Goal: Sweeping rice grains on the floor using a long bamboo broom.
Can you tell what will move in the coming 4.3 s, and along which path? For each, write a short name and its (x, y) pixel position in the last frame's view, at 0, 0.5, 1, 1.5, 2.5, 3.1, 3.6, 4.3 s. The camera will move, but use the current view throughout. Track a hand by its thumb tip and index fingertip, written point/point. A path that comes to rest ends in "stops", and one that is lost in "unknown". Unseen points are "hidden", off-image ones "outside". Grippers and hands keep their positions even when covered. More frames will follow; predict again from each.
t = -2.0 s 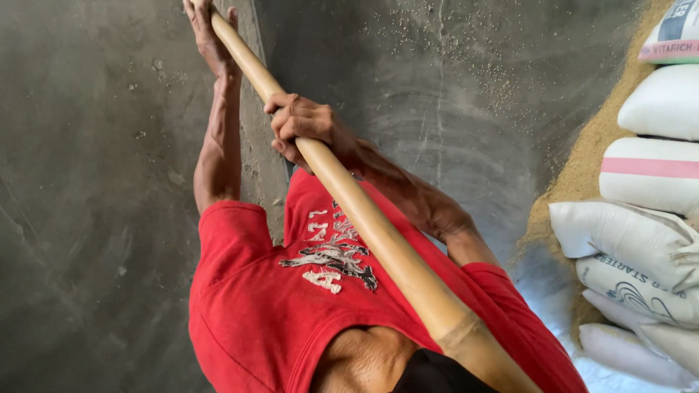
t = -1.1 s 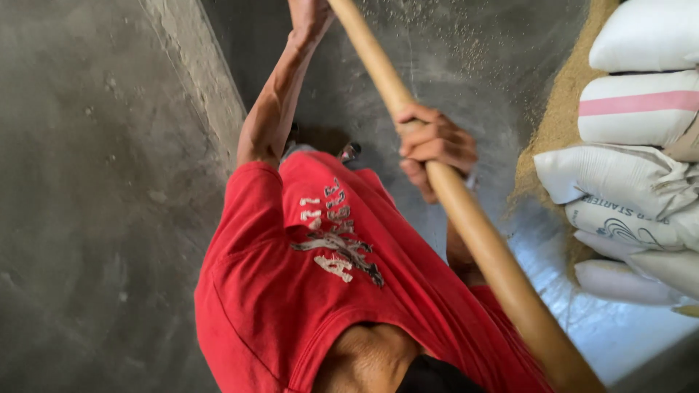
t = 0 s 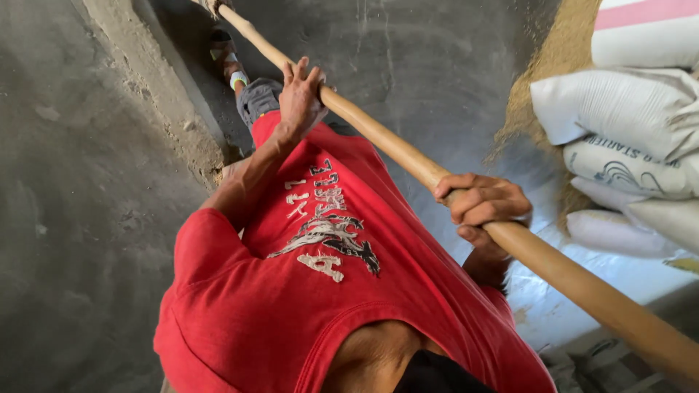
long bamboo broom: (404, 155) (447, 183) (464, 255) (426, 201) (441, 198) (453, 191) (380, 166) (383, 154)
left hand: (332, 93)/(321, 79) (401, 86)/(399, 74) (459, 70)/(455, 59) (357, 49)/(350, 40) (404, 50)/(406, 39) (417, 37)/(421, 28) (273, 30)/(266, 12) outside
right hand: (458, 229)/(465, 224) (465, 237)/(473, 237) (453, 233)/(471, 229) (390, 168)/(398, 168) (427, 127)/(432, 129) (443, 141)/(448, 141) (314, 128)/(318, 127) (331, 68)/(335, 66)

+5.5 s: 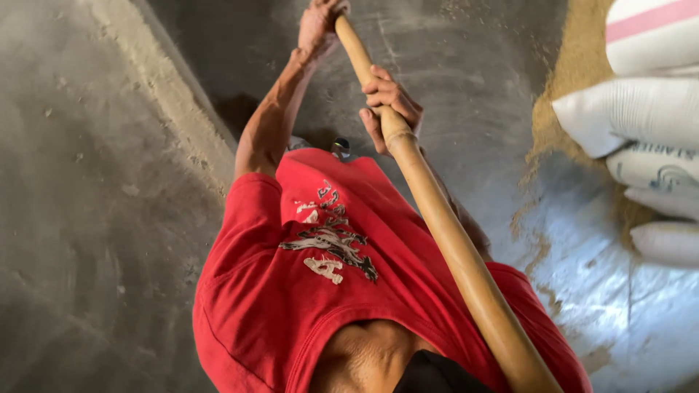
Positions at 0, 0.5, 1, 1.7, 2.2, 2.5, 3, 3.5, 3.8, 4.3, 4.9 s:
long bamboo broom: (421, 183) (312, 155) (314, 158) (437, 152) (461, 135) (436, 98) (324, 66) (331, 62) (347, 58) (372, 65) (416, 100)
left hand: (344, 17)/(344, 7) (203, 43)/(198, 30) (225, 40)/(221, 28) (408, 19)/(414, 12) outside outside outside outside outside outside outside
right hand: (367, 106)/(372, 103) (225, 106)/(224, 99) (239, 105)/(238, 99) (430, 49)/(433, 48) (441, 16)/(445, 13) outside outside outside outside outside outside

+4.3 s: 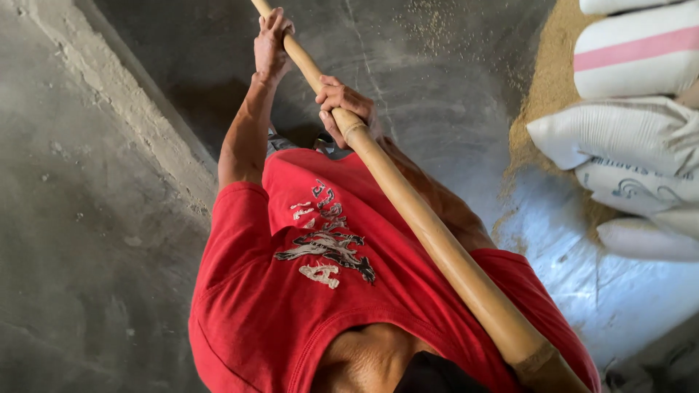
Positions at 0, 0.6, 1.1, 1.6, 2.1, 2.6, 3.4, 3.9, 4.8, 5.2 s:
long bamboo broom: (384, 172) (421, 191) (447, 187) (403, 160) (313, 156) (304, 142) (388, 139) (438, 121) (431, 32) (328, 9)
left hand: (292, 36)/(291, 26) (378, 47)/(386, 39) (409, 36)/(414, 27) outside (162, 0)/outside outside outside outside outside outside
right hand: (323, 110)/(325, 109) (402, 114)/(406, 113) (434, 107)/(437, 107) (336, 75)/(337, 73) (191, 85)/(189, 81) (191, 64)/(188, 59) (356, 18)/(358, 15) (415, 9)/(421, 8) outside outside

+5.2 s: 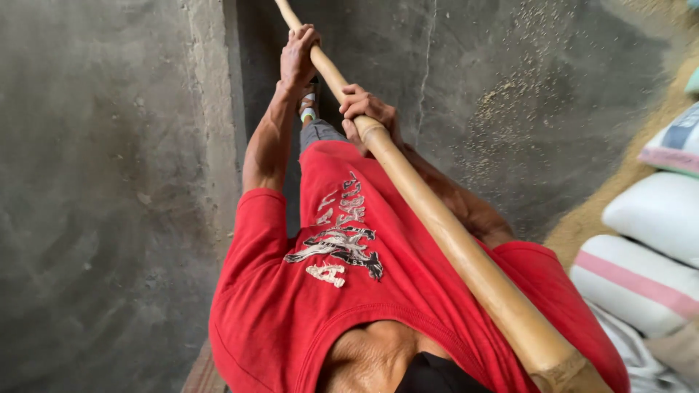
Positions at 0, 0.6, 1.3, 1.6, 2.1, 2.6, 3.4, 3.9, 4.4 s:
long bamboo broom: (401, 175) (409, 183) (444, 232) (448, 254) (464, 261) (423, 174) (332, 96) (362, 93) (417, 132)
left hand: (318, 48)/(317, 42) (347, 26)/(349, 19) (469, 97)/(474, 94) (484, 133)/(492, 130) (511, 121)/(518, 115) (438, 3)/outside outside outside outside
right hand: (344, 117)/(348, 114) (365, 92)/(370, 89) (473, 147)/(478, 148) (499, 180)/(503, 181) (520, 181)/(527, 184) (418, 56)/(425, 55) outside outside outside

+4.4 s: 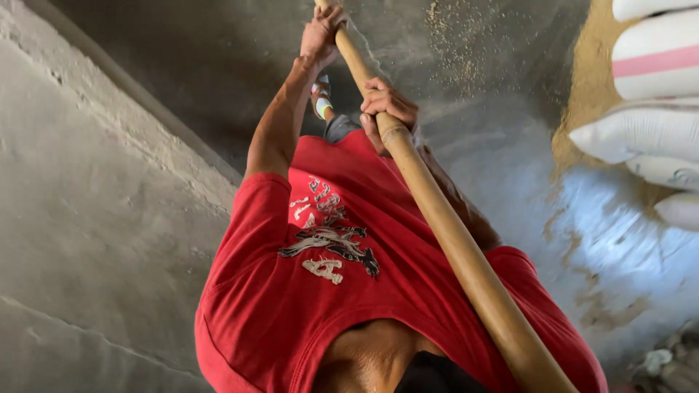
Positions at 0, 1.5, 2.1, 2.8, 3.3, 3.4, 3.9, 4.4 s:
long bamboo broom: (417, 178) (426, 92) (375, 103) (407, 74) (408, 69) (402, 61) (312, 85) (262, 109)
right hand: (362, 112)/(367, 110) (315, 91)/(317, 84) (295, 150)/(295, 143) (291, 72)/(292, 63) (293, 50)/(295, 40) (281, 46)/(283, 36) (178, 123)/(175, 113) (118, 166)/(112, 162)

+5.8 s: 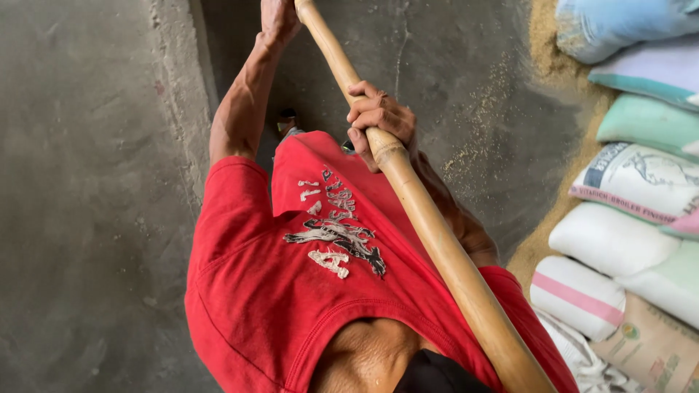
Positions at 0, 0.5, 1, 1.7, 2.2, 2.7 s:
long bamboo broom: (406, 186) (340, 182) (330, 174) (344, 137) (359, 123) (342, 91)
right hand: (349, 127)/(356, 125) (261, 138)/(264, 137) (219, 140)/(225, 136) (245, 61)/(249, 59) (274, 21)/(278, 16) outside

